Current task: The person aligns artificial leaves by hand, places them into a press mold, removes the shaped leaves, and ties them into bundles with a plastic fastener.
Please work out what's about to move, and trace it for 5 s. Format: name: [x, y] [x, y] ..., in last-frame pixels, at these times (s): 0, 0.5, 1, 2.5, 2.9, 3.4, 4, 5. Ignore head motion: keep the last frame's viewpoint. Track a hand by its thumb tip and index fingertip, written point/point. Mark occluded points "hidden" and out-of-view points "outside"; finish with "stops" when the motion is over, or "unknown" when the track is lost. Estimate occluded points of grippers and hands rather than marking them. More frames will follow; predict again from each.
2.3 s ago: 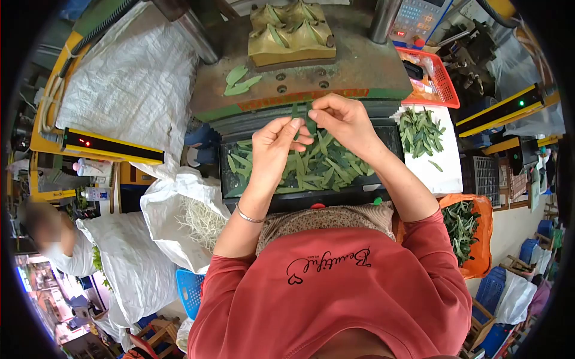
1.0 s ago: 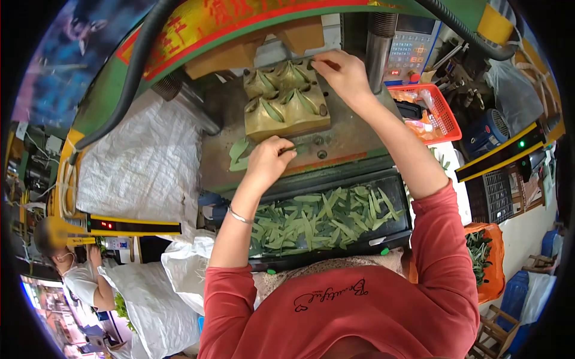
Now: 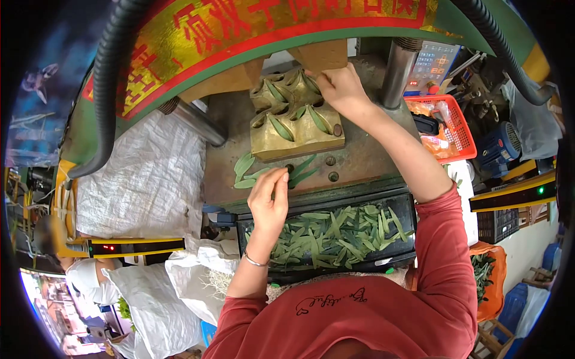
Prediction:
dark green leaf: [303, 165] [303, 165] [303, 165] [291, 122] hidden hidden hidden hidden
dark green leaf: [303, 177] [303, 177] [303, 177] [303, 177] [303, 177] [300, 168] [312, 201] hidden
left hand: [286, 179]/[285, 172] [265, 159]/[265, 152] [284, 188]/[282, 181] [277, 207]/[281, 204] [275, 189]/[276, 187] [285, 184]/[285, 181] [303, 220]/[301, 215] [297, 138]/[296, 124]
right hand: [322, 79]/[309, 77] [329, 106]/[319, 108] [335, 121]/[322, 117] [289, 136]/[289, 133] [284, 106]/[285, 108] [284, 114]/[282, 113] [315, 204]/[314, 202] [324, 101]/[321, 104]

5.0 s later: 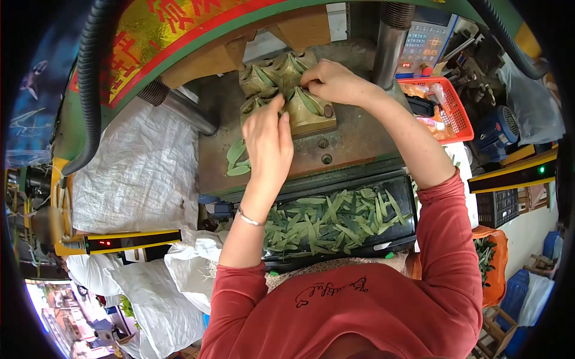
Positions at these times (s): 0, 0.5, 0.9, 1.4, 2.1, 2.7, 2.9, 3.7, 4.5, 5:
sprig of molded green leaves: hidden hidden hidden hidden hidden hidden hidden [267, 78] [364, 250] [360, 237]
white plastic runner: hidden hidden hidden hidden hidden hidden hidden [252, 72] [364, 254] [367, 242]
left hand: [287, 120]/[285, 106] [292, 109]/[291, 96] [285, 110]/[283, 98] [210, 44]/[232, 33] [224, 54]/[228, 47] [223, 53]/[234, 45] [233, 69]/[244, 65] [257, 88]/[266, 86] [276, 279]/[273, 286] [274, 271]/[268, 279]
right hand: [313, 83]/[310, 87] [314, 84]/[308, 86] [321, 80]/[314, 79] [299, 8]/[284, 5] [296, 12]/[293, 4] [303, 51]/[292, 53] [303, 68]/[297, 74] [258, 41]/[253, 41] [375, 256]/[376, 256] [375, 241]/[378, 240]

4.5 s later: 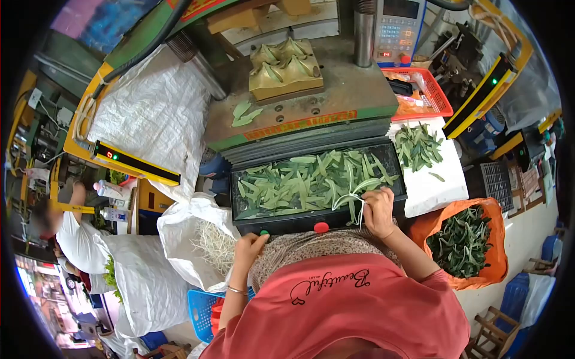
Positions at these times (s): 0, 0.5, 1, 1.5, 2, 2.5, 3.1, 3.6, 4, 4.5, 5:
sprig of molded green leaves: [352, 196] [348, 188] [337, 148] [302, 182] [309, 216] [382, 220] hidden hidden hidden hidden hidden
white plastic runner: [352, 200] [356, 193] [338, 161] [312, 185] [285, 172] hidden hidden hidden hidden hidden hidden
small bunch of light green leaves: [241, 109] [241, 109] [241, 109] [241, 109] [241, 109] [241, 109] [241, 109] [241, 109] [241, 109] [202, 63] [294, 140]
left hand: [266, 236]/[262, 246] [265, 232]/[258, 242] [293, 211]/[287, 209] [311, 188]/[314, 181] [288, 167]/[292, 165] [211, 171]/[220, 169] [197, 212]/[195, 212] [218, 164]/[218, 156] [184, 71]/[182, 70] [189, 72]/[190, 69] [277, 138]/[281, 134]
right hand: [363, 203]/[364, 201] [363, 194]/[365, 191] [347, 179]/[348, 176] [310, 188]/[306, 174] [303, 209]/[298, 206] [383, 205]/[373, 207] [492, 242]/[494, 244] [487, 237]/[486, 235] [375, 158]/[370, 154] [327, 158]/[318, 150] [287, 140]/[280, 131]

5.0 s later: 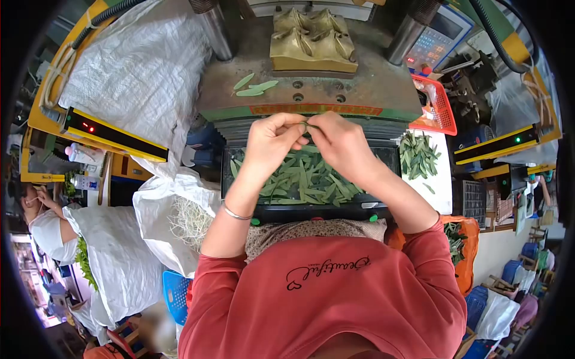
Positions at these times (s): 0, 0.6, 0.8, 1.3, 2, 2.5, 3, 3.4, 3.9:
small bunch of light green leaves: [305, 127] [297, 118] [289, 119] [284, 116] [288, 94] [284, 107] [288, 120] [267, 106] [259, 106]
light green leaf: hidden hidden hidden hidden hidden hidden [283, 104] [280, 42] [284, 39]
left hand: [304, 129]/[308, 126] [294, 124]/[297, 119] [287, 125]/[290, 119] [276, 124]/[279, 118] [251, 84]/[250, 78] [281, 106]/[283, 102] [276, 118]/[282, 119] [258, 103]/[263, 105] [249, 104]/[254, 105]
right hand: [314, 134]/[309, 122] [305, 120]/[302, 121] [296, 122]/[294, 123] [288, 123]/[287, 120] [301, 94]/[299, 93] [291, 107]/[290, 106] [299, 89]/[300, 86] [290, 33]/[292, 33] [292, 33]/[294, 30]

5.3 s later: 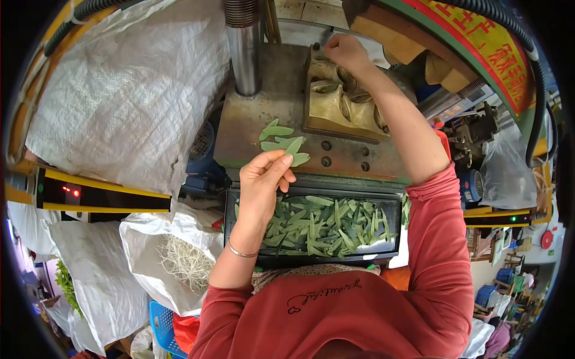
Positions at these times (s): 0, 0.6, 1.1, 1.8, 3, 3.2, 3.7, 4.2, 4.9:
small bunch of light green leaves: [296, 153] [331, 181] [320, 164] [340, 194] [288, 139] [287, 139] [277, 130] stops
light green leaf: hidden [332, 171] [360, 63] hidden hidden hidden hidden hidden hidden
light green leaf: hidden hidden hidden [342, 188] [359, 96] [358, 98] hidden hidden hidden
left hand: [288, 160]/[289, 156] [321, 184]/[321, 180] [313, 167]/[315, 166] [334, 195]/[333, 190] [283, 137]/[282, 132] [279, 134]/[278, 130] [298, 177]/[294, 171] [332, 223]/[331, 219] [341, 233]/[342, 226]
right hand: [327, 50]/[329, 52] [342, 164]/[343, 161] [363, 58]/[363, 57] [357, 177]/[358, 169] [366, 92]/[362, 82] [365, 96]/[362, 86] [363, 220]/[361, 212] [352, 230]/[352, 224] [344, 241]/[341, 246]

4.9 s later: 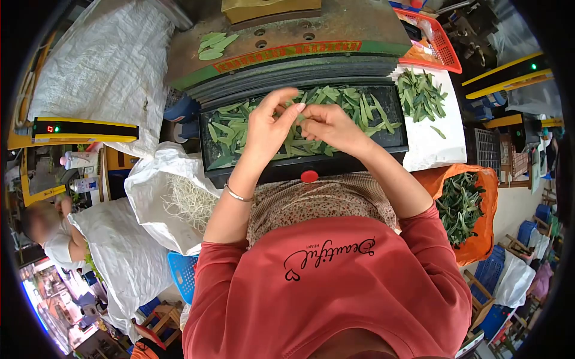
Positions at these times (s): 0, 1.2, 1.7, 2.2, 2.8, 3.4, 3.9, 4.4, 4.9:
narrow green leaf: hidden [278, 76] outside outside hidden hidden outside stops
narrow green leaf: hidden [270, 78] [248, 67] [264, 51] [249, 3] outside stops
narrow green leaf: hidden [261, 79] [251, 73] [253, 50] [239, 61] [232, 57] [261, 33] outside outside
left hand: [295, 108]/[295, 101] [275, 83]/[279, 85] [260, 68]/[268, 69] [258, 52]/[265, 54] [245, 52]/[251, 49] [233, 55]/[240, 53] [265, 50]/[273, 51] [276, 58]/[282, 59] [252, 54]/[261, 54]
right hand: [305, 121]/[305, 128] [314, 95]/[313, 95] outside outside outside outside [267, 18]/[262, 19] outside outside

